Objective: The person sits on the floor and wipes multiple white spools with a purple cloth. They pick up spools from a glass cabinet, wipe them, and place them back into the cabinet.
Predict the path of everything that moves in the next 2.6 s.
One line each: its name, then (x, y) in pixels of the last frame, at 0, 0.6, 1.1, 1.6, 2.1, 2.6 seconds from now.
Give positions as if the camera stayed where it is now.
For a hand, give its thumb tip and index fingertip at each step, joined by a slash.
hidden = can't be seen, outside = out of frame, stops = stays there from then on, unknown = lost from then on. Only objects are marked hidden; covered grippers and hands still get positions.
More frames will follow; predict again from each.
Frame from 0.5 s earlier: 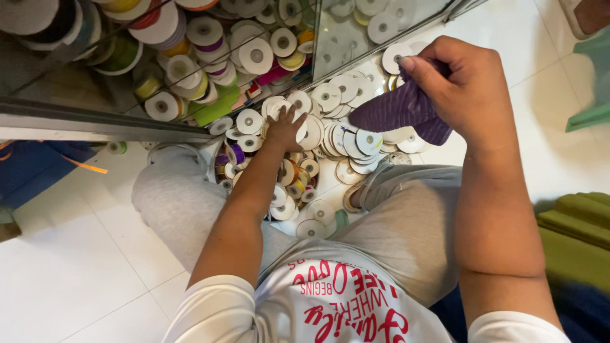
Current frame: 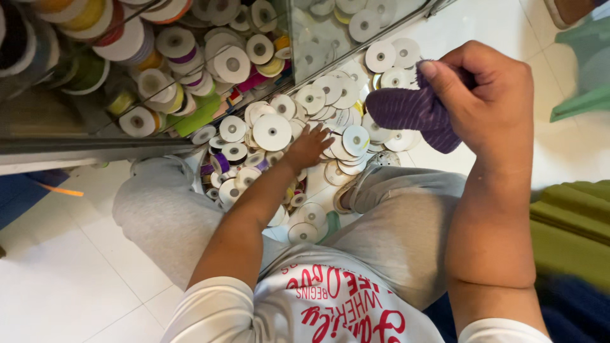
purple striped cloth: (419, 108) (410, 113) (375, 113) (292, 124) (212, 121) (297, 95)
white spool with purple ribbon: (272, 132) (272, 132) (288, 122) (271, 116) (222, 124) (226, 119)
left hand: (324, 162)/(337, 138) (336, 164)/(346, 132) (302, 144)/(308, 107) (223, 122)/(275, 95) (166, 118)/(207, 94) (160, 118)/(206, 82)
right hand: (425, 69)/(437, 85) (418, 76)/(426, 88) (374, 67)/(385, 82) (301, 96)/(305, 82) (221, 148)/(206, 138) (299, 89)/(306, 19)

